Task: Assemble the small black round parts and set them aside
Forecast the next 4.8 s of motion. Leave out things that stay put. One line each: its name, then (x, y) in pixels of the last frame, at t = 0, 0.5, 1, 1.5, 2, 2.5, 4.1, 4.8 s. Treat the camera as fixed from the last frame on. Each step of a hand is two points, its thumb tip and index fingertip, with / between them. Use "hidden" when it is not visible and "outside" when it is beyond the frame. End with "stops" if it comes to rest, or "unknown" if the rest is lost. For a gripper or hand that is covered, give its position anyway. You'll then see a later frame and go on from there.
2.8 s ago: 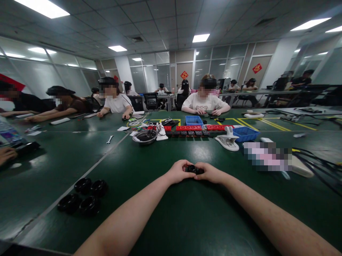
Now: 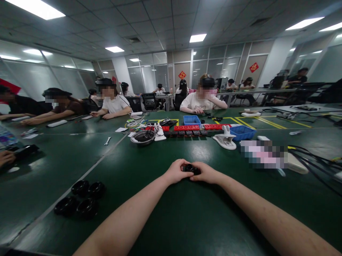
black round base part: (189, 169) (188, 169) (186, 170) (182, 165) (182, 165) (183, 165) hidden hidden
small black ring: (190, 167) (190, 167) (191, 164) (198, 164) stops
left hand: (192, 175)/(190, 167) (193, 175)/(191, 165) (193, 176)/(189, 170) (187, 170)/(184, 161) (189, 171)/(184, 160) (189, 171)/(184, 160) (144, 170)/(141, 163) unknown
right hand: (191, 179)/(188, 171) (194, 175)/(187, 168) (189, 168)/(189, 162) (196, 167)/(196, 158) (200, 168)/(194, 158) (198, 166)/(197, 151) (203, 157)/(203, 156) (203, 158)/(202, 156)

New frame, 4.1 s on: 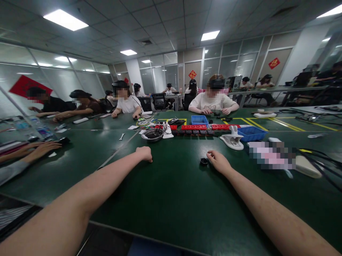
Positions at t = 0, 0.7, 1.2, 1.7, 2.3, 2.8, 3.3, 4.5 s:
small black ring: (204, 162) (204, 162) (204, 162) (204, 162) (202, 163) (184, 155) (145, 154) (113, 161)

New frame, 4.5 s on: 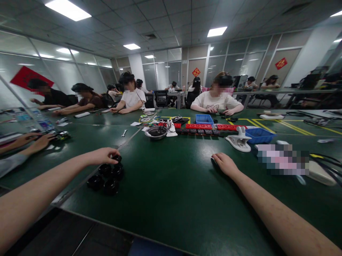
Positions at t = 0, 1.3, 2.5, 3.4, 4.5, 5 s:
black round assembly with ring: (111, 187) (111, 187) (119, 202) (202, 160) stops
left hand: (117, 162)/(120, 158) (110, 161)/(108, 154) (126, 206)/(119, 200) (208, 167)/(201, 162) (204, 159)/(205, 151) (206, 161)/(202, 153)
right hand: (213, 155)/(212, 159) (215, 154)/(212, 158) (214, 154)/(211, 158) (215, 154)/(212, 156) (205, 164)/(204, 159) (203, 163)/(207, 161)

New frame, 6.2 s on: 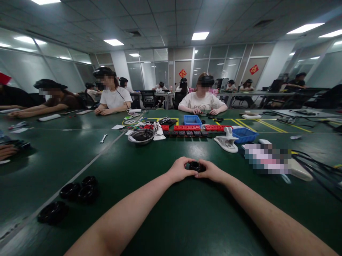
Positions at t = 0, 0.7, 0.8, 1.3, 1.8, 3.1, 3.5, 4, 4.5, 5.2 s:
right hand: (196, 176)/(196, 169) (195, 176)/(190, 165) (197, 176)/(191, 167) (198, 175)/(191, 168) (195, 174)/(196, 169) (196, 175)/(192, 168) (193, 173)/(196, 168) (195, 177)/(190, 168) (197, 177)/(192, 169) (192, 171)/(197, 167)

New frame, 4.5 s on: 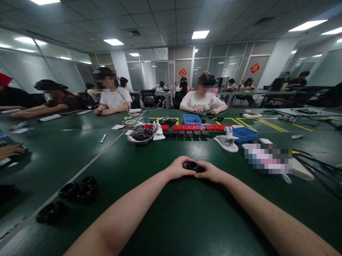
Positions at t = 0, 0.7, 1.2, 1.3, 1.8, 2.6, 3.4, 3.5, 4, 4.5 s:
right hand: (196, 176)/(191, 169) (192, 170)/(196, 167) (195, 175)/(190, 166) (195, 175)/(191, 167) (195, 175)/(191, 169) (193, 177)/(192, 168) (195, 176)/(192, 170) (195, 176)/(191, 170) (192, 173)/(195, 168) (193, 176)/(191, 166)

